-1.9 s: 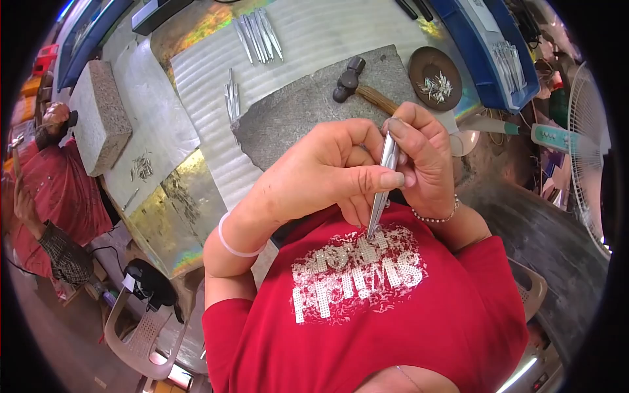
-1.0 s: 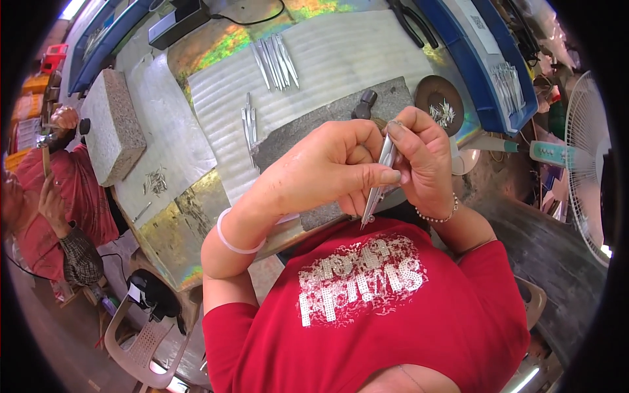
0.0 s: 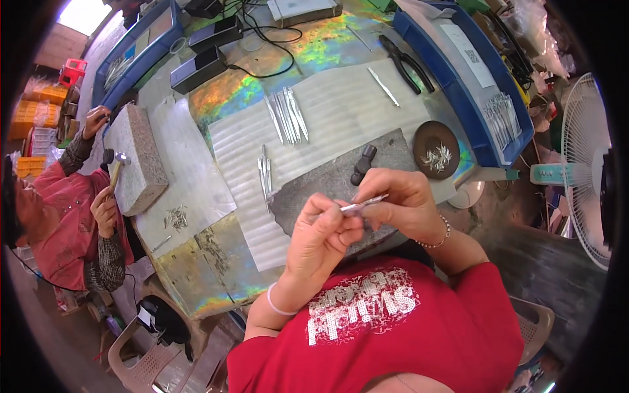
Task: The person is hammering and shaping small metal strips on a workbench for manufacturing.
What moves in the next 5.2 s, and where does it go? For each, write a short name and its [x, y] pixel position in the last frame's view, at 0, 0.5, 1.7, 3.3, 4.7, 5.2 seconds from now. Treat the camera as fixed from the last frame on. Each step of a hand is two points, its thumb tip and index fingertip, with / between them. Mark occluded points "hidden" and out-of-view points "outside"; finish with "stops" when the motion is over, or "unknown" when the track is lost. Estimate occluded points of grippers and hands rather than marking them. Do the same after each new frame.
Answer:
ball-peen hammer with wooden handle: [370, 169] [370, 169] [370, 169] [370, 169] [416, 145] [448, 135]
slim silver metal strip: [362, 204] [360, 245] [350, 239] hidden hidden hidden
slim silver metal strip: hidden hidden hidden [268, 168] [266, 227] [268, 232]
left hand: [331, 211]/[331, 210] [362, 260]/[359, 245] [349, 248]/[350, 240] [251, 176]/[248, 155] [277, 225]/[281, 216] [281, 229]/[275, 221]
right hand: [365, 215]/[355, 199] [355, 227]/[356, 226] [346, 219]/[347, 218] unknown

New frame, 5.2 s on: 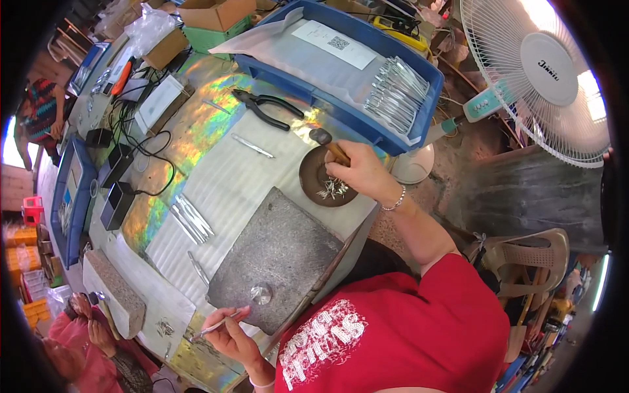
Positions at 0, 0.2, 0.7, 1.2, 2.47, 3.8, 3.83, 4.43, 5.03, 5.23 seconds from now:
ball-peen hammer with wooden handle: [337, 152] [339, 157] [315, 212] [268, 289] [276, 287] [272, 313] [270, 324] [287, 332] [300, 339] [309, 345]
slim silver metal strip: [216, 325] [217, 327] [232, 315] [243, 309] [220, 321] [278, 314] [278, 313] [277, 302] stops
left hand: [225, 319]/[218, 314] [227, 320]/[219, 315] [243, 317]/[251, 308] [247, 315]/[253, 304] [226, 321]/[228, 316] [271, 309]/[265, 298] [273, 308]/[265, 297] [268, 305]/[265, 300] stops
right hand: [331, 167]/[331, 161] [330, 169]/[328, 164] [303, 233]/[309, 230] [264, 318]/[268, 313] [278, 300]/[257, 275] [280, 327]/[258, 310] [279, 333]/[256, 320] [318, 334]/[273, 332] [333, 334]/[283, 333] [335, 336]/[284, 339]

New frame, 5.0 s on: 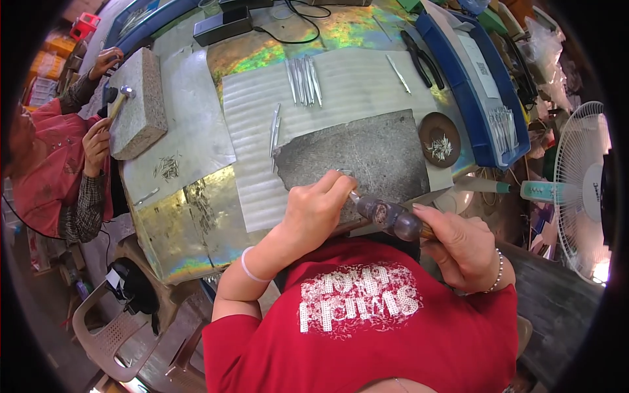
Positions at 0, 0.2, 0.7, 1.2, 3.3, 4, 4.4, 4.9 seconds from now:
ball-peen hammer with wooden handle: [413, 227] [426, 234] [409, 224] [450, 217] [379, 148] stops
slim silver metal strip with fittings: [398, 74] [398, 74] [398, 74] [398, 74] [385, 189] [373, 199] [373, 203] [371, 197]
slim silver metal strip: [353, 195] [354, 197] [351, 191] [350, 192] [376, 194] [368, 201] [368, 205] [366, 197]
left hand: [339, 195]/[351, 187] [338, 197]/[350, 187] [341, 197]/[349, 190] [343, 192]/[350, 187] [364, 209]/[365, 198] [375, 189]/[367, 187] [380, 188]/[369, 189] [375, 181]/[367, 183]
right hand: [423, 247]/[419, 206] [427, 248]/[425, 208] [432, 255]/[423, 218] [444, 241]/[442, 200] [373, 199]/[380, 185] [374, 153]/[382, 165] [376, 157]/[382, 169] [372, 151]/[379, 164]

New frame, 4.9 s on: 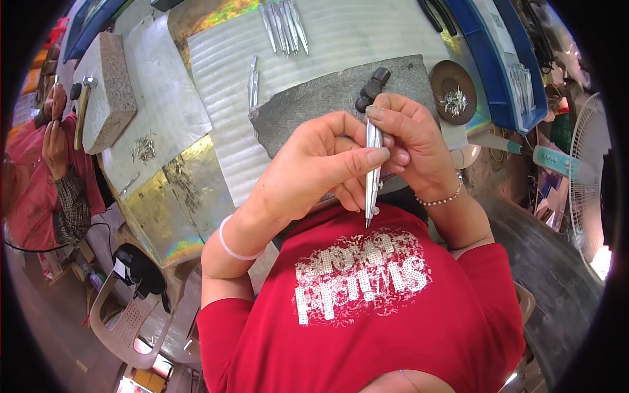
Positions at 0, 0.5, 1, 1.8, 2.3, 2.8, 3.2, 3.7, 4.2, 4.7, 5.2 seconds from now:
ball-peen hammer with wooden handle: [378, 96] [378, 96] [378, 96] [435, 146] [433, 159] [369, 207] [434, 216] [419, 225] [531, 304] [446, 229] [456, 172]
slim silver metal strip with fittings: [376, 167] [438, 55] [414, 26] stops
slim silver metal strip: [371, 169] [289, 160] [298, 170] [295, 154] [294, 150] [330, 160] [357, 168] [356, 163] [357, 163] [352, 166] [324, 151]
left hand: [382, 151]/[371, 150] [320, 172]/[301, 152] [315, 173]/[317, 164] [323, 151]/[327, 149] [325, 150]/[329, 149] [352, 188]/[354, 159] [337, 165]/[348, 156] [337, 164]/[351, 155] [337, 165]/[351, 156] [340, 160]/[351, 152] [342, 162]/[343, 154]
right hand: [377, 109]/[387, 125] [424, 12]/[424, 21] [414, 85]/[417, 60] [424, 161]/[426, 139] [420, 176]/[423, 151] [360, 215]/[360, 194] [430, 223]/[434, 183] [437, 230]/[432, 196] [467, 284]/[470, 258] [471, 251]/[473, 217] [453, 187]/[457, 144]

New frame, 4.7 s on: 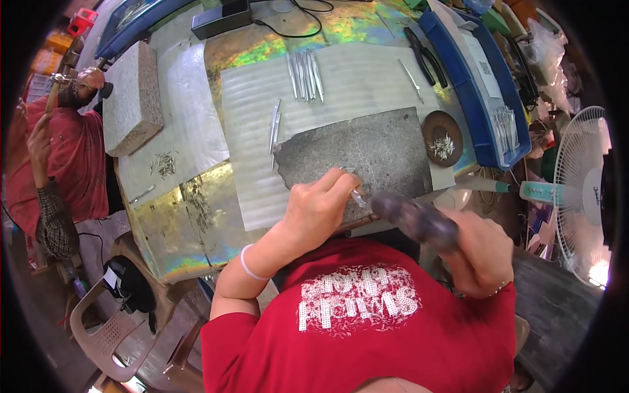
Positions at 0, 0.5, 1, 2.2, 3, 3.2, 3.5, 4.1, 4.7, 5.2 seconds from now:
ball-peen hammer with wooden handle: [434, 228] [439, 189] [390, 145] stops
slim silver metal strip with fittings: [411, 80] [411, 80] [411, 80] [423, 171] [377, 182] [380, 185] [380, 189] [381, 195] [380, 204] [379, 212]
slim silver metal strip: [357, 196] [335, 181] [293, 144] [331, 158] [359, 186] [371, 186] [372, 190] [374, 196] [374, 206] [373, 214]
left hand: [346, 192]/[356, 184] [350, 191]/[351, 184] [309, 149]/[322, 149] [338, 149]/[349, 144] [357, 204]/[360, 189] [363, 209]/[364, 191] [362, 214]/[362, 193] [367, 219]/[364, 201] [383, 200]/[375, 192] [388, 209]/[372, 207]
right hand: [458, 258]/[455, 223] [439, 208]/[441, 172] [407, 158]/[405, 131] [426, 151]/[416, 159] [373, 190]/[375, 177] [372, 195]/[377, 180] [371, 198]/[377, 183] [372, 200]/[378, 189] [378, 153]/[383, 168] [387, 165]/[387, 178]

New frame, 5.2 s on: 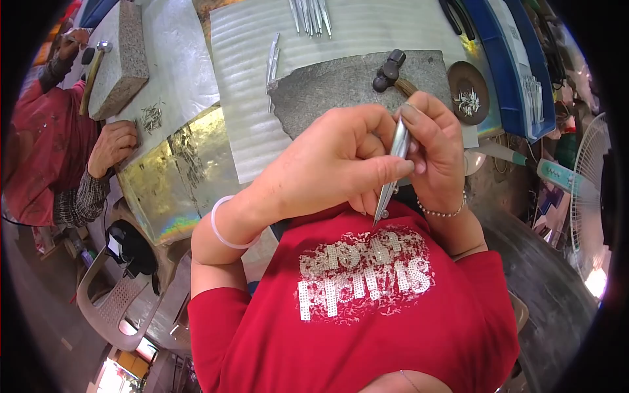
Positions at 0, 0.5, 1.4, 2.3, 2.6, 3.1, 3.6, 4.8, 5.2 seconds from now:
slim silver metal strip with fittings: [396, 167] [406, 175] [410, 182] [425, 185] [425, 184] [424, 180] [422, 174] [444, 21] outside
slim silver metal strip: [390, 169] [398, 180] [394, 182] [403, 188] [403, 186] [402, 185] [400, 180] [365, 149] [341, 119]
left hand: [409, 165]/[389, 160] [420, 181]/[398, 171] [414, 177]/[394, 170] [416, 187]/[400, 180] [410, 180]/[399, 175] [411, 180]/[398, 174] [409, 173]/[398, 171] [365, 136]/[374, 137] [333, 114]/[338, 114]
right hand: [409, 109]/[409, 126] [421, 125]/[421, 138] [418, 126]/[418, 144] [412, 134]/[412, 147] [411, 131]/[411, 145] [409, 128]/[410, 143] [404, 125]/[406, 139] outside [399, 125]/[391, 87]

